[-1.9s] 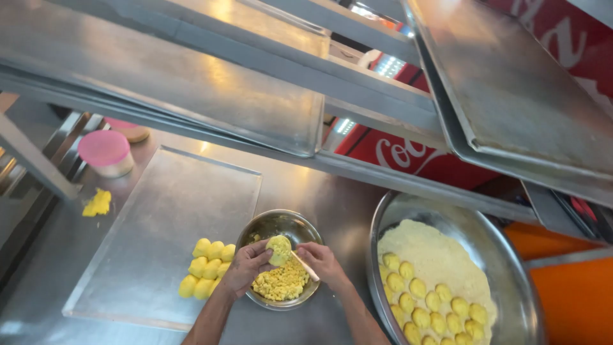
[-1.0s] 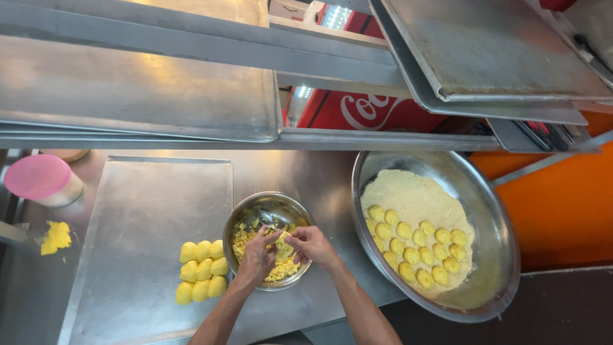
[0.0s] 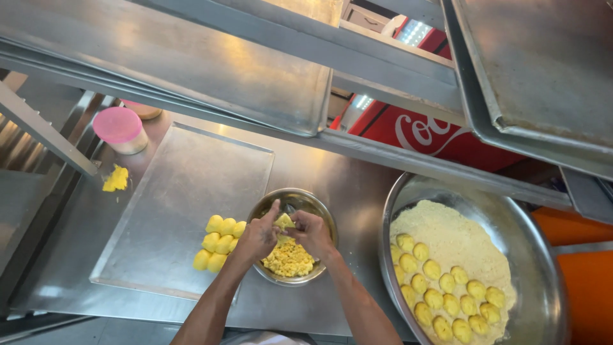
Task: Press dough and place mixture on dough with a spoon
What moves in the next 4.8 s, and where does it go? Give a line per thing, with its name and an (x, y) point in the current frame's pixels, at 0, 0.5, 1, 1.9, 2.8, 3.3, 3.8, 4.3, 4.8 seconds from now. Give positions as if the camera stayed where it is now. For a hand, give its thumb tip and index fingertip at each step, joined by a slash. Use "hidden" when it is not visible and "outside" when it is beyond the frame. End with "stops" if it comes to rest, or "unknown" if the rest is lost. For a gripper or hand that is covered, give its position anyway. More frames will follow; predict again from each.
yellow dough piece: (284, 223) (285, 232) (283, 220) (269, 229) (304, 240) (380, 301) (338, 306) (326, 300) (332, 313)
left hand: (275, 229)/(279, 201) (286, 240)/(290, 223) (283, 222)/(286, 202) (266, 231)/(272, 212) (299, 241)/(310, 233) (368, 324)/(365, 296) (329, 314)/(331, 300) (275, 316)/(278, 303) (317, 323)/(321, 298)
right hand: (284, 230)/(292, 224) (291, 240)/(293, 233) (287, 218)/(286, 211) (276, 231)/(286, 217) (304, 255)/(307, 231) (379, 313)/(381, 312) (336, 295)/(348, 292) (333, 257)/(347, 249) (327, 317)/(333, 313)

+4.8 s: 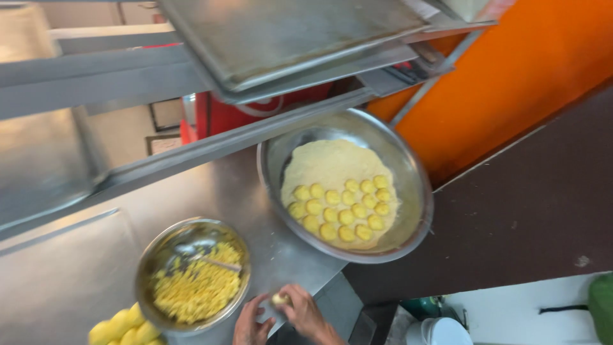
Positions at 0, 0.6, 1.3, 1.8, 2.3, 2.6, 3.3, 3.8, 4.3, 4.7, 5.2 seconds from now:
metal spoon: (213, 262) (213, 262) (213, 262) (213, 262) (213, 262) (213, 262) (213, 262) (198, 262) (220, 247) (215, 271) (211, 277)
yellow dough piece: (280, 300) (353, 171) (338, 181) (328, 188) stops
yellow dough piece: (101, 334) (101, 334) (101, 334) (85, 340) (75, 342) (136, 326) (164, 330) outside outside (157, 338) (155, 339)
left hand: (275, 317)/(266, 294) (333, 210)/(317, 195) (180, 343)/(158, 333) (90, 332)/(87, 334) (73, 340)/(60, 325) (135, 325)/(132, 308) (156, 333)/(157, 312) outside/(140, 340) outside/(142, 336) (155, 340)/(156, 323) (150, 339)/(155, 324)
right hand: (278, 306)/(281, 298) (350, 171)/(350, 164) (334, 174)/(335, 180) (247, 244)/(245, 235) (152, 306)/(145, 297) (143, 321)/(143, 316) (180, 327)/(178, 324) (214, 261)/(216, 266) (232, 252)/(235, 254) (230, 266)/(227, 272) (220, 269)/(219, 278)

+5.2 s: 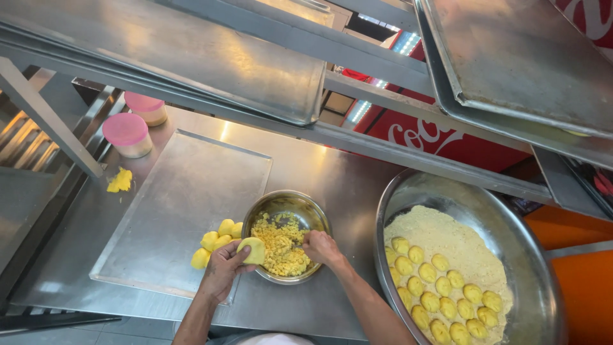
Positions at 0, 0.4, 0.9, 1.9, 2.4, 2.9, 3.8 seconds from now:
metal spoon: (301, 245) (298, 252) (310, 246) (315, 250) stops
yellow dough piece: (251, 250) (249, 232) (281, 230) (285, 225) (283, 219) (283, 217) (268, 221)
left hand: (248, 247)/(254, 242) (251, 230)/(254, 231) (287, 237)/(285, 230) (281, 229)/(287, 218) (282, 225)/(280, 215) (285, 226)/(291, 209) (266, 228)/(270, 211)
right hand: (310, 245)/(305, 252) (309, 254)/(306, 259) (318, 256)/(313, 250) (300, 228)/(293, 221) (286, 226)/(290, 227) (285, 230)/(289, 223) (274, 226)/(277, 228)

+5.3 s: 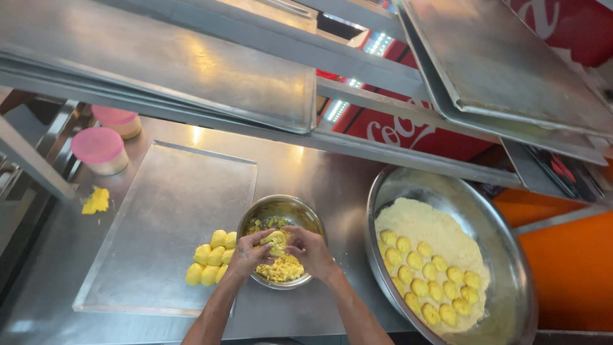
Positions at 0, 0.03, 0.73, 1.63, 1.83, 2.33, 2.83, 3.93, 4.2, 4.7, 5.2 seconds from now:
yellow dough piece: (275, 241) (275, 242) (273, 242) (276, 237) (268, 240) (295, 242) (391, 283) (335, 305) (333, 305) (335, 300) (352, 304)
left hand: (271, 245)/(274, 229) (270, 245)/(274, 229) (271, 245)/(273, 230) (265, 247)/(276, 228) (261, 242)/(268, 228) (282, 246)/(294, 233) (386, 287)/(393, 263) (341, 304)/(337, 302) (328, 293)/(317, 295) (321, 305)/(320, 293) (345, 314)/(349, 296)
right hand: (286, 250)/(283, 232) (289, 250)/(287, 233) (270, 250)/(278, 248) (273, 243)/(280, 246) (268, 239)/(267, 247) (292, 252)/(298, 227) (393, 299)/(401, 278) (355, 296)/(358, 280) (338, 262)/(344, 251) (355, 279)/(351, 274) (422, 299)/(415, 286)

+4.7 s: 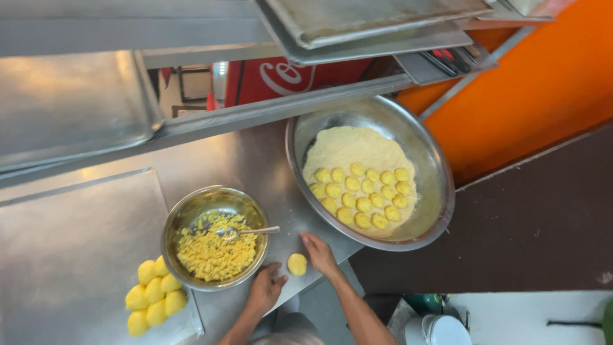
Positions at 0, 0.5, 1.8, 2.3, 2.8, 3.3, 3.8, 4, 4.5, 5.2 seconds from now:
metal spoon: (249, 232) (249, 232) (249, 232) (249, 232) (249, 232) (249, 232) (249, 232) (249, 232) (249, 232) (232, 240)
yellow dough piece: (297, 264) (308, 263) (346, 164) (336, 173) stops
yellow dough piece: (137, 297) (137, 297) (137, 297) (137, 297) (137, 297) (128, 304) (170, 297) (193, 280) (221, 284) (170, 317)
left hand: (287, 276)/(282, 264) (311, 270)/(308, 252) unknown
right hand: (307, 238)/(302, 233) (365, 237)/(357, 226) (348, 169)/(342, 162) (285, 239)/(281, 233) (243, 290)/(234, 286) (241, 277)/(232, 272) (197, 307)/(196, 285) (191, 295)/(189, 281) (221, 292)/(221, 281) (251, 241)/(251, 240)

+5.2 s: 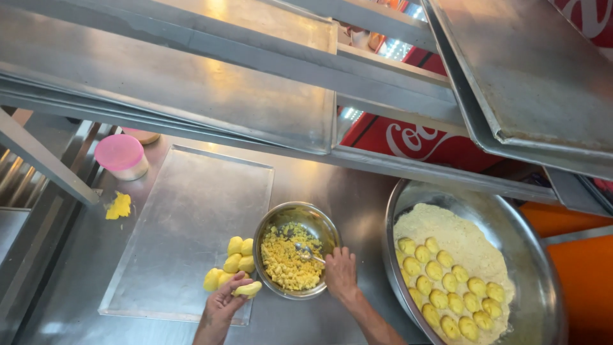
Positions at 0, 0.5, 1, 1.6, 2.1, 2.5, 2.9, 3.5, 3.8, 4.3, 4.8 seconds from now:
metal spoon: (315, 257) (304, 234) (314, 263) (330, 257) (314, 255) (321, 252) (326, 261) (336, 278) stops
yellow dough piece: (247, 288) (257, 309) (253, 272) (286, 248) (297, 240) (288, 244) (295, 251) (297, 251) (297, 254) (297, 245) (297, 236)
left hand: (247, 295)/(250, 280) (261, 315)/(258, 299) (254, 273)/(257, 266) (292, 251)/(293, 246) (303, 247)/(302, 232) (288, 249)/(290, 235) (296, 260)/(300, 247) (296, 259)/(293, 252) (296, 256)/(300, 242) (289, 246)/(297, 231) (301, 244)/(303, 228)
right hand: (330, 267)/(330, 266) (317, 240)/(310, 243) (315, 260)/(312, 264) (335, 259)/(330, 258) (312, 284)/(310, 264) (333, 259)/(330, 256) (297, 259)/(296, 256) (296, 260)/(301, 256) (303, 253)/(303, 256) (294, 253)/(299, 243) (298, 244)/(300, 232)

